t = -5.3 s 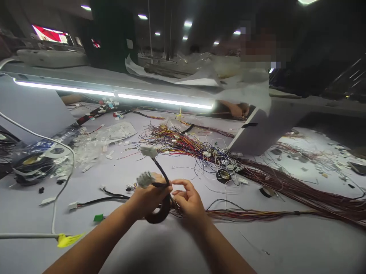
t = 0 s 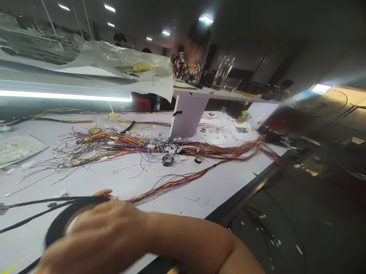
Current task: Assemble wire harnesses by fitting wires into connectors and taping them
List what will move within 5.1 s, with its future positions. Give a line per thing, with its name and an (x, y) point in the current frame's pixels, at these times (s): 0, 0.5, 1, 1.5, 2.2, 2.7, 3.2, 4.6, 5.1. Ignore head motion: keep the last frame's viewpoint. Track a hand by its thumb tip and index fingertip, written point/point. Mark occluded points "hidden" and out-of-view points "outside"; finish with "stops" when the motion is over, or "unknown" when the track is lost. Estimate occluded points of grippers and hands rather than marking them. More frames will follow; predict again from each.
multicolored wire harness with connectors: hidden (138, 201) (149, 210) (145, 220) (153, 213) (147, 227) (156, 222) (152, 218) (152, 217)

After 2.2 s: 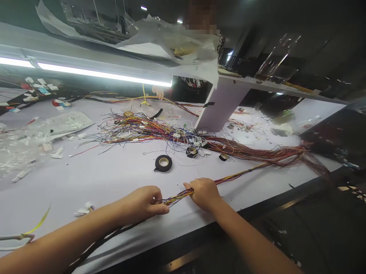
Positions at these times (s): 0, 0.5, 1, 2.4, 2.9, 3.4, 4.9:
black tape roll: (164, 163) (164, 163) (164, 163) (164, 163) (164, 163) (164, 163) (168, 191)
multicolored wire harness with connectors: (177, 198) (172, 208) (178, 206) (177, 202) (177, 201) (175, 201) (163, 205)
left hand: (160, 210)/(153, 212) (152, 208)/(150, 217) (138, 202)/(132, 204) (154, 220)/(150, 213) (151, 212)/(148, 215) (145, 230)/(142, 223) (144, 215)/(146, 220)
right hand: (179, 186)/(185, 193) (151, 206)/(158, 210) (134, 224)/(139, 225) (154, 214)/(158, 214) (153, 216)/(157, 212) (152, 215)/(152, 215) (161, 186)/(162, 180)

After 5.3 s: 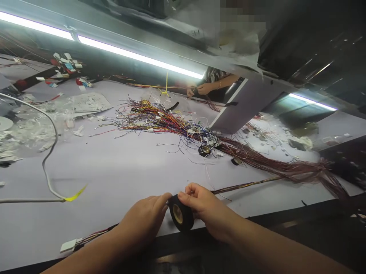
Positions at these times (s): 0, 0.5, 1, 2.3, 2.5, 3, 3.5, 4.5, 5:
black tape roll: (181, 213) (173, 210) (173, 214) (171, 211) (170, 217) (170, 210) (173, 215) (171, 217) (174, 214)
multicolored wire harness with connectors: (192, 198) (188, 200) (190, 211) (184, 197) (184, 199) (179, 195) (179, 196) (180, 196) (182, 195)
left hand: (155, 211)/(163, 202) (165, 205)/(164, 206) (162, 221)/(169, 221) (160, 210)/(158, 202) (147, 221)/(159, 210) (150, 201)/(152, 202) (153, 210)/(154, 217) (150, 212)/(154, 213) (152, 203)/(154, 209)
right hand: (169, 194)/(179, 200) (166, 229)/(169, 222) (193, 220)/(192, 212) (178, 224)/(161, 224) (169, 211)/(156, 199) (160, 206)/(153, 207) (162, 209)/(152, 208) (160, 205)/(157, 203) (162, 205)/(153, 199)

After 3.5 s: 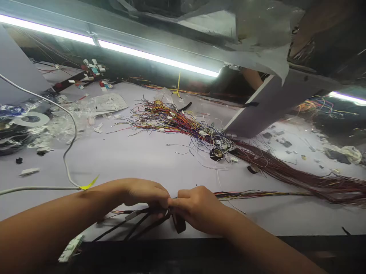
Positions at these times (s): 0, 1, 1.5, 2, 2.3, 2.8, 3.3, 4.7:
black tape roll: (178, 221) (176, 223) (179, 219) (177, 204) (176, 205) (176, 193) (173, 206) (182, 217)
multicolored wire harness with connectors: (186, 201) (187, 202) (189, 200) (189, 194) (189, 193) (189, 191) (186, 191) (187, 204)
left hand: (158, 212)/(158, 219) (155, 214)/(159, 215) (158, 205)/(159, 211) (157, 201)/(163, 201) (154, 205)/(164, 201) (157, 195)/(160, 198) (159, 196)/(159, 198) (165, 213)/(158, 218)
right hand: (167, 213)/(157, 210) (166, 208)/(163, 206) (167, 209)/(159, 201) (166, 201)/(166, 195) (168, 200)/(164, 194) (165, 196)/(164, 198) (165, 198)/(163, 191) (169, 226)/(163, 210)

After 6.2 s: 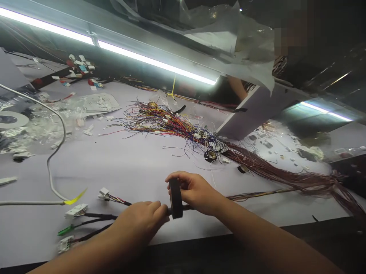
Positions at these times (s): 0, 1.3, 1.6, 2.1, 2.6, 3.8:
black tape roll: (176, 198) (167, 228) (168, 203) (167, 190) (172, 190) (169, 227)
multicolored wire harness with connectors: (188, 207) (186, 200) (186, 210) (179, 208) (180, 210) (192, 199)
left hand: (157, 220)/(157, 222) (158, 202)/(154, 215) (155, 221)/(157, 215) (138, 220)/(143, 213) unknown
right hand: (164, 199)/(157, 189) (160, 223)/(157, 228) (179, 200)/(168, 198) (156, 201)/(154, 199) (162, 198)/(159, 199) (163, 218)/(155, 216)

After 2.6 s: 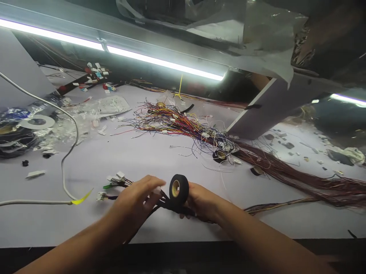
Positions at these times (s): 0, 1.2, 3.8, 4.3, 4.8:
black tape roll: (178, 190) (174, 227) hidden (169, 213) (169, 193)
multicolored wire harness with connectors: (186, 211) (199, 200) (203, 202) (200, 199) (194, 208)
right hand: (168, 197)/(165, 198) (168, 217)/(160, 214) (178, 184)/(175, 190) (166, 194)/(167, 200) (164, 195)/(160, 197)

